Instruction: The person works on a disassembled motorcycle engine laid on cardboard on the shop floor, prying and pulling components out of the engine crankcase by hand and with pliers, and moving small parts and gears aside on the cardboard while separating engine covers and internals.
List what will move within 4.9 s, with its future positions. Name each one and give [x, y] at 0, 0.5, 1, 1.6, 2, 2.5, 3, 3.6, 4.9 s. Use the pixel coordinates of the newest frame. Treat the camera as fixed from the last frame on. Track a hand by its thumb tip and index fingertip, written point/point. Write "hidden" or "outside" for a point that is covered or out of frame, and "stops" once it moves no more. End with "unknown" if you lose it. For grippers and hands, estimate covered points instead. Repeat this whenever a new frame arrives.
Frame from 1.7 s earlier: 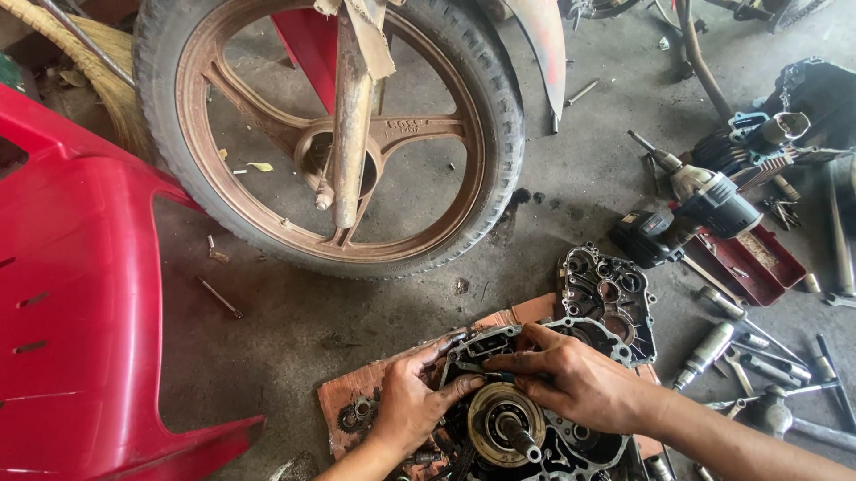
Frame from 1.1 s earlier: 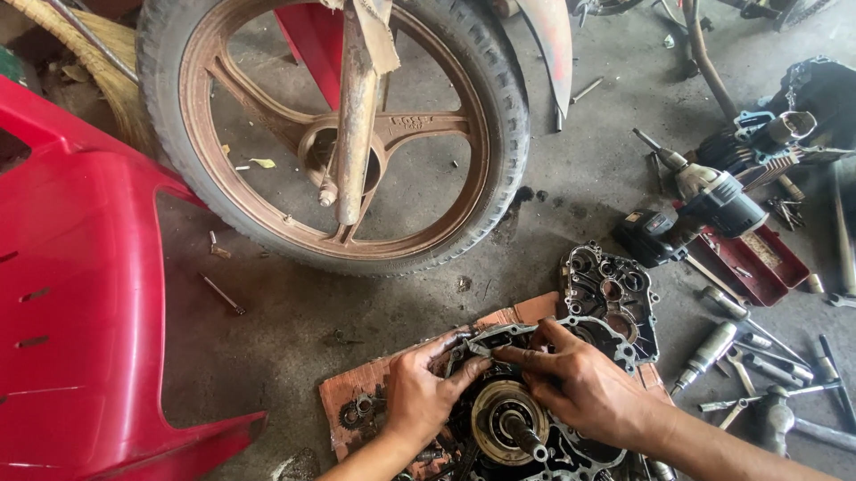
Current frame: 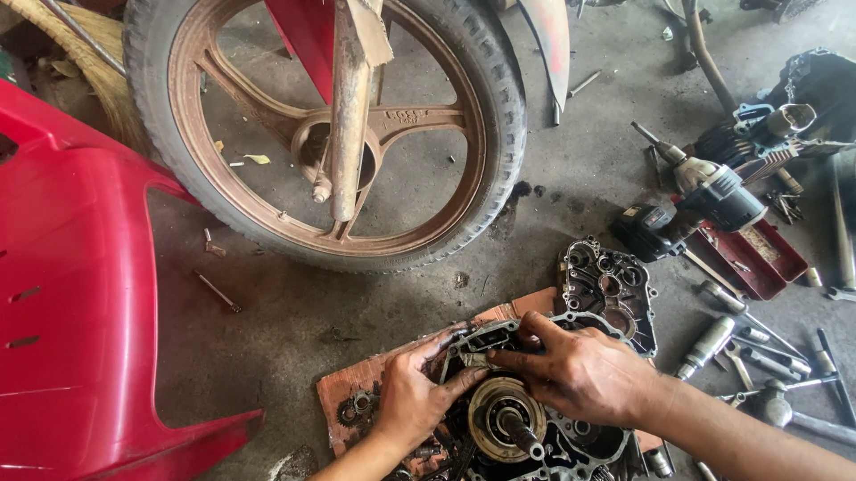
blue-handled utility knife: [492, 359] [489, 358] [482, 362] [480, 359] [482, 358] [488, 357] [494, 353] [494, 348] [544, 344]
left hand: [483, 371]/[468, 331] [483, 369]/[466, 327] [480, 374]/[468, 342] [479, 368]/[467, 333] [481, 371]/[465, 327] [484, 376]/[464, 334] [425, 355]/[456, 333] [423, 356]/[454, 333] [422, 358]/[445, 337]
right hand: [528, 391]/[483, 355] [526, 392]/[482, 352] [518, 385]/[478, 359] [517, 382]/[473, 353] [520, 384]/[472, 356] [527, 381]/[484, 349] [530, 379]/[495, 350] [524, 380]/[490, 346] [571, 387]/[547, 325]

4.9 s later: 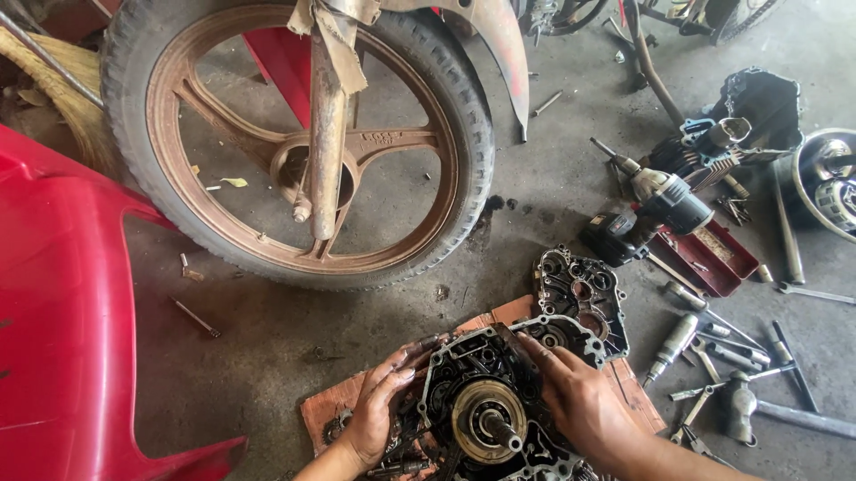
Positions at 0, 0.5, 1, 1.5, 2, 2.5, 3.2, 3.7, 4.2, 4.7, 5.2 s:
blue-handled utility knife: [519, 347] [541, 343] [566, 349] [554, 352] [548, 352] [547, 357] [542, 454] [504, 354] [484, 353] stops
left hand: [402, 369]/[424, 348] [398, 374]/[420, 346] [391, 368]/[407, 345] [390, 372]/[407, 348] [391, 370]/[406, 347] [392, 380]/[399, 358] [392, 442]/[407, 430] [404, 398]/[401, 374] [412, 391]/[408, 374] stops
right hand: [546, 387]/[521, 329] [557, 381]/[548, 322] [565, 373]/[574, 365] [556, 380]/[556, 325] [550, 377]/[548, 327] [560, 392]/[551, 328] outside/[553, 415] [517, 376]/[492, 350] [495, 383]/[461, 359] [493, 383]/[460, 367] [496, 383]/[457, 360]

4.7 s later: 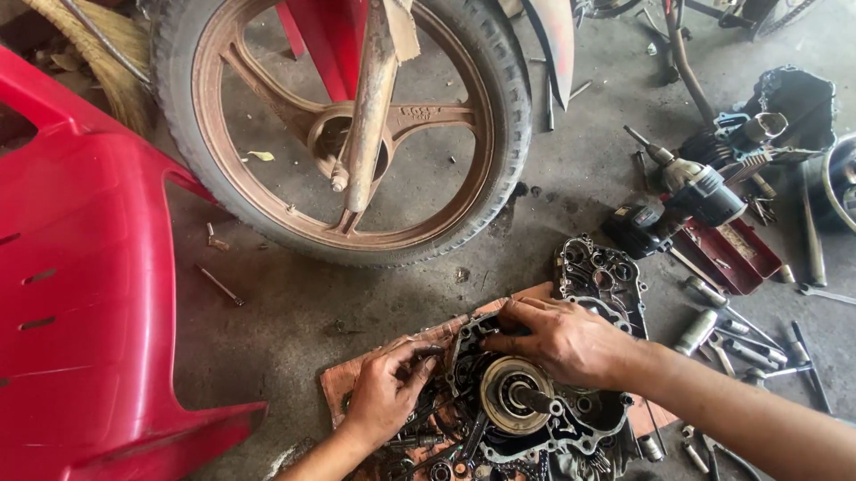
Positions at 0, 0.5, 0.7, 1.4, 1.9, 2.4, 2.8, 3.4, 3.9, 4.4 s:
blue-handled utility knife: [511, 333] [513, 328] [511, 329] [525, 335] [562, 315] [516, 337] [504, 333] [557, 291] stops
left hand: [432, 362]/[431, 349] [430, 365]/[428, 350] [433, 367]/[433, 353] [432, 368]/[435, 355] [431, 372]/[433, 360] [426, 364]/[428, 353] [456, 365]/[443, 356] [448, 371]/[439, 352] [446, 375]/[432, 350] [452, 378]/[440, 364]
right hand: [519, 361]/[486, 344] [521, 361]/[485, 337] [521, 362]/[485, 342] [522, 367]/[492, 335] [564, 337]/[526, 306] [519, 361]/[495, 336] [509, 367]/[487, 346] [504, 352]/[475, 339] [497, 362]/[469, 344] [496, 361]/[472, 347]

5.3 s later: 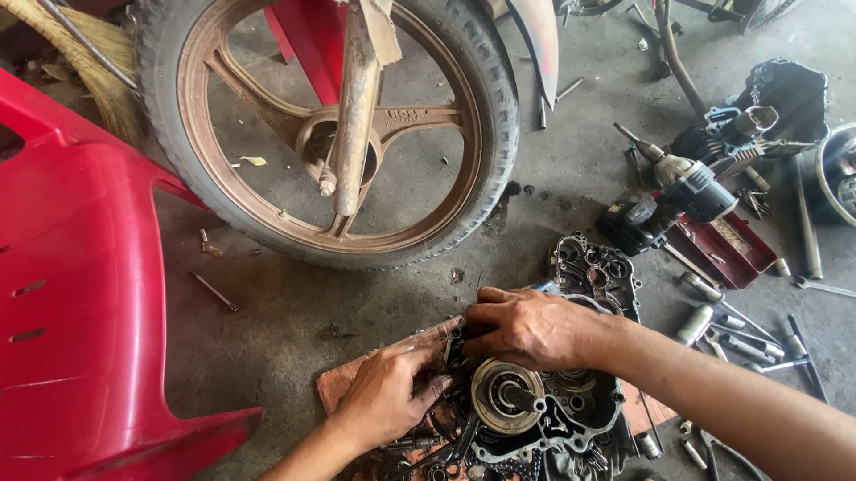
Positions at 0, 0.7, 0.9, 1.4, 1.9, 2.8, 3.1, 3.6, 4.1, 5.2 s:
crankcase half with crankshaft: [530, 383] [530, 379] [530, 379] [530, 379] [530, 379] [530, 379] [530, 379] [530, 379] [530, 379] [494, 396]
blue-handled utility knife: [546, 287] [564, 301] [564, 302] [567, 299] [575, 305] [642, 398] [630, 374] [612, 338] [595, 304] hidden
left hand: [451, 381]/[433, 354] [395, 320]/[399, 332] [390, 324]/[398, 332] [391, 334]/[395, 340] [396, 340]/[403, 347] [378, 353]/[374, 335] [382, 387]/[374, 355] [362, 390]/[356, 362] [339, 423]/[341, 404] [459, 245]/[481, 250]
right hand: [487, 359]/[465, 350] [494, 359]/[476, 339] [497, 360]/[474, 339] [501, 357]/[472, 337] [509, 362]/[482, 336] [651, 404]/[651, 393] [627, 468]/[613, 431] [607, 458]/[609, 429] [583, 321]/[593, 303] outside/[523, 468]

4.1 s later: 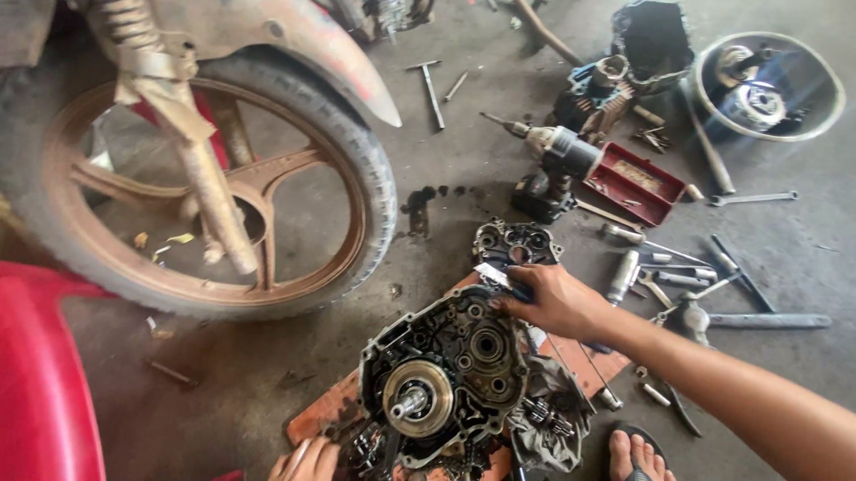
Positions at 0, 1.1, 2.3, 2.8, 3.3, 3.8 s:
crankcase half with crankshaft: [443, 378] [420, 399] [368, 458] stops
empty crankcase half with long studs: [516, 254] [516, 254] [516, 254] [466, 324] [426, 401] [190, 480]
blue-handled utility knife: [508, 282] hidden [593, 431] [550, 442] hidden hidden
left hand: [333, 462]/[333, 444] [373, 264]/[399, 261] [509, 445]/[514, 432] [520, 374]/[508, 370] outside outside
right hand: [498, 302]/[509, 280] [512, 470]/[514, 454] [552, 383]/[549, 395] [529, 427]/[524, 436] [629, 389]/[632, 397] [623, 418]/[622, 406]

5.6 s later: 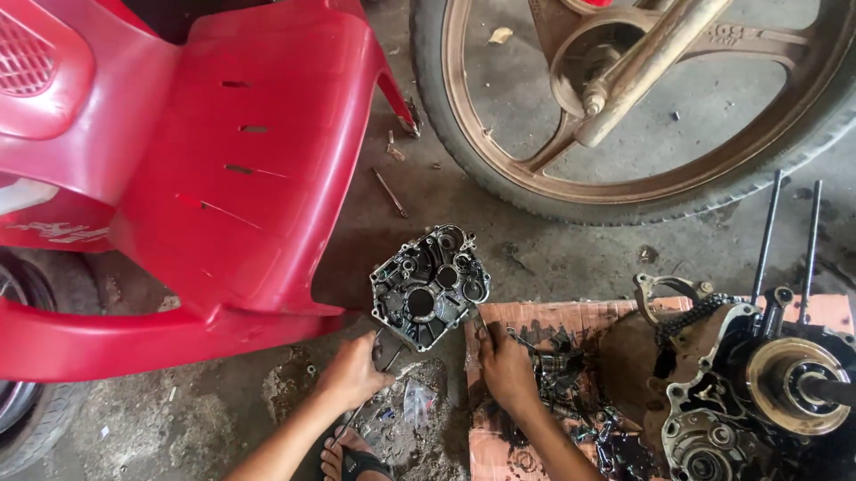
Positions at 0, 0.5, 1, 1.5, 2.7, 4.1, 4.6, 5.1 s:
left hand: [394, 382]/[377, 354] [397, 387]/[377, 353] [396, 384]/[379, 355] [394, 383]/[376, 350] [396, 383]/[372, 338] [408, 387]/[382, 347] stops
right hand: [482, 332]/[484, 336] [474, 336]/[473, 331] [468, 339]/[468, 331] [472, 350]/[468, 345] [472, 336]/[471, 328] [478, 343]/[481, 331] stops

